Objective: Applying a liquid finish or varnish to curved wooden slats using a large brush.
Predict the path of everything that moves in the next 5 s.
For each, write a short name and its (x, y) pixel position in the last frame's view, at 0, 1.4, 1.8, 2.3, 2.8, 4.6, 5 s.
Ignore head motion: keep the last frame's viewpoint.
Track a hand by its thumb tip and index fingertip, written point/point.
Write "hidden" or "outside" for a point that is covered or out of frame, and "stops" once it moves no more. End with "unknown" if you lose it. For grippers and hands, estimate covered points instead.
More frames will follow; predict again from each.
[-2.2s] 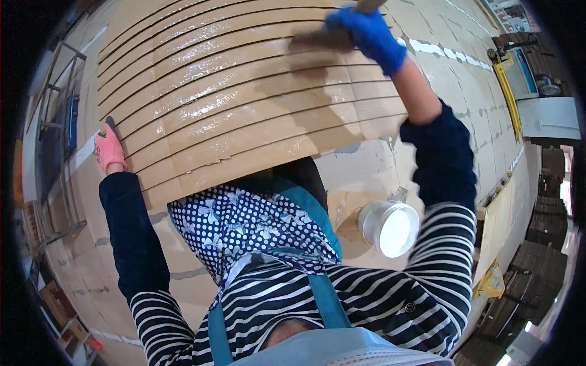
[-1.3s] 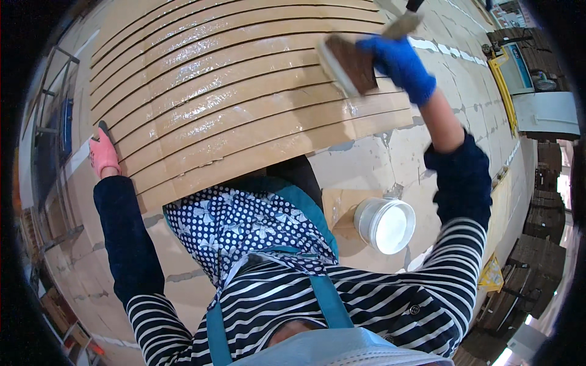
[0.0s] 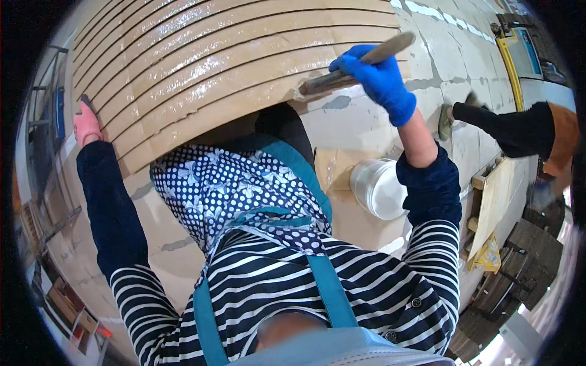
wide wooden-handled brush: (348, 73) (230, 71) (191, 155) (189, 156) outside (345, 176) (345, 176)
fanned stack of brown cardboard sheets: (220, 41) (220, 41) (220, 41) (220, 41) (220, 41) (210, 10) (226, 30)
left hand: (85, 96)/(84, 113) (90, 90)/(85, 103) (89, 89)/(86, 104) (90, 87)/(89, 100) (91, 90)/(87, 105) (89, 160)/(99, 172) (83, 168)/(81, 162)
right hand: (342, 54)/(338, 59) (222, 79)/(224, 82) (182, 139)/(181, 136) (176, 162)/(169, 154) outside (402, 55)/(401, 73) (413, 48)/(406, 51)

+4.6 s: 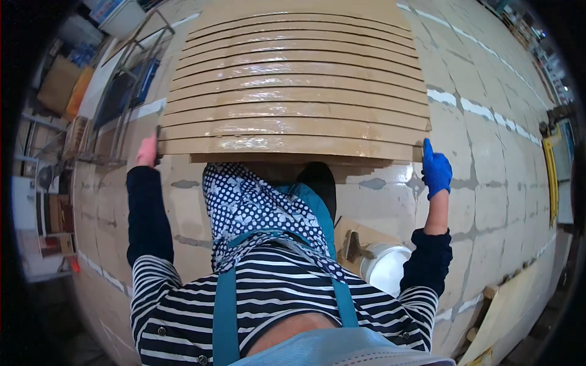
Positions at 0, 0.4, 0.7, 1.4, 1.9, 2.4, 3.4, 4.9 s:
fanned stack of brown cardboard sheets: (295, 69) (303, 74) (305, 88) (286, 96) (281, 101) (290, 82) (276, 97) (288, 83)
left hand: (164, 128)/(165, 143) (157, 130)/(156, 126) (168, 113)/(162, 122) (162, 119)/(165, 122) (167, 134)/(167, 145) (145, 131)/(151, 124) (173, 130)/(172, 137) (180, 98)/(176, 101)
right hand: (429, 144)/(426, 161) (439, 137)/(434, 141) (431, 118)/(429, 131) (436, 122)/(432, 132) (433, 138)/(431, 150) (444, 128)/(440, 128) (428, 134)/(426, 151) (426, 96)/(426, 110)

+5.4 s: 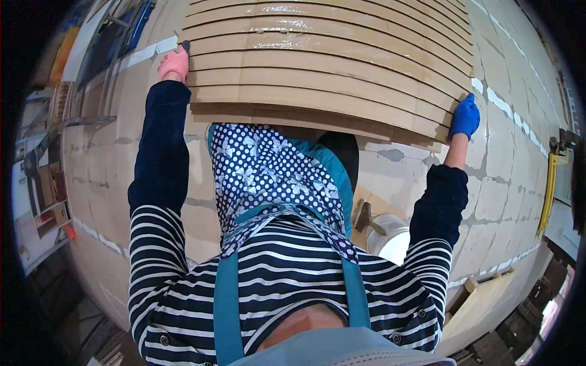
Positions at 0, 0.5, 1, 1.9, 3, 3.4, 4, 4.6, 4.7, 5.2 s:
fanned stack of brown cardboard sheets: (330, 44) (334, 49) (344, 46) (339, 48) (342, 46) (337, 54) (333, 52) (340, 54) (336, 57) (329, 55)
left hand: (182, 43)/(173, 54) (175, 71)/(172, 83) (147, 77)/(156, 74) (170, 61)/(168, 72) (159, 75)/(164, 72) (166, 66)/(164, 74) (180, 68)/(174, 84) (163, 73)/(166, 71) (164, 69)/(163, 73) (163, 68)/(162, 76)
right hand: (471, 93)/(463, 106) (462, 118)/(463, 135) (470, 126)/(467, 128) (472, 111)/(465, 122) (476, 129)/(463, 132) (471, 112)/(462, 123) (459, 119)/(465, 135) (478, 128)/(464, 130) (471, 113)/(462, 124) (470, 114)/(464, 125)

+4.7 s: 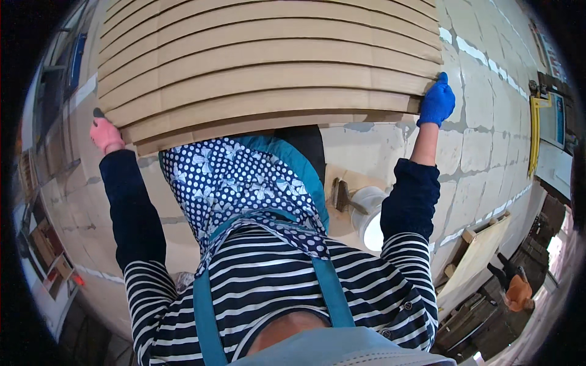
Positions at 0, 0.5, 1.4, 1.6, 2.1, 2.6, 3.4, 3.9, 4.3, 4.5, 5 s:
fanned stack of brown cardboard sheets: (266, 44) (248, 56) (268, 37) (273, 42) (259, 42) (224, 37) (240, 10) outside outside outside (295, 49)
left hand: (97, 114)/(100, 115) (99, 111)/(102, 116) (100, 125)/(101, 120) (100, 108)/(103, 111) (105, 99)/(105, 105) (103, 89)/(108, 89) (114, 87)/(115, 93) (107, 72)/(103, 71) (110, 64)/(113, 65) (127, 58)/(124, 59) unknown
right hand: (444, 75)/(434, 87) (444, 76)/(437, 87) (448, 94)/(437, 96) (442, 75)/(432, 85) (439, 74)/(438, 79) (426, 40)/(421, 51) (434, 50)/(429, 60) (421, 18)/(417, 27) (430, 24)/(426, 32) (433, 34)/(434, 39) (320, 218)/(325, 211)

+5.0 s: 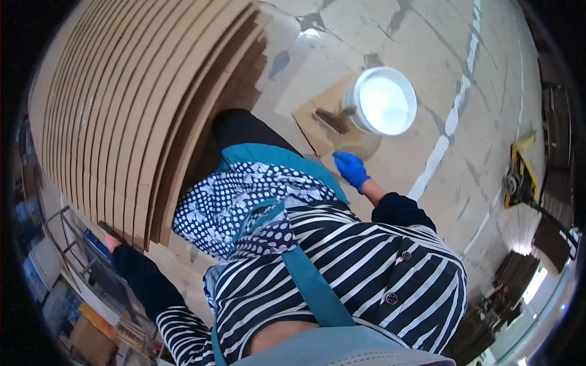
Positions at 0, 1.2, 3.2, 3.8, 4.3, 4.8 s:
wide wooden-handled brush: (336, 119) (394, 108) (423, 117) (427, 106) (401, 112) (317, 65)
right hand: (333, 161)/(333, 152) (394, 105)/(396, 107) (435, 117)/(430, 112) (442, 119)/(429, 113) (391, 119)/(390, 109) (320, 79)/(307, 65)

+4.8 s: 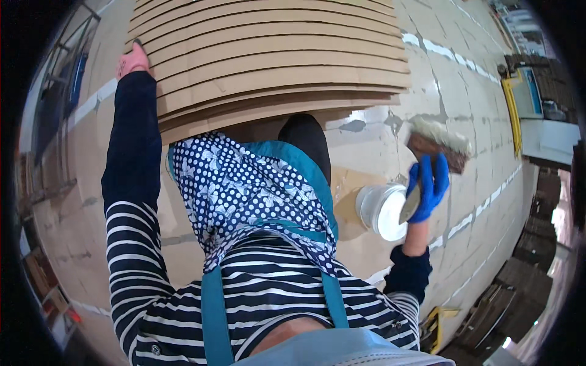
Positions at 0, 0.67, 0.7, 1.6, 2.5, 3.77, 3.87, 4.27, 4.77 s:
wide wooden-handled brush: (430, 163) (315, 33) (319, 35) (345, 24) outside outside (203, 4) outside (197, 42)
right hand: (419, 169)/(427, 158) (317, 16)/(317, 28) (324, 18)/(323, 28) (349, 6)/(347, 15) outside outside outside outside (186, 34)/(196, 33)

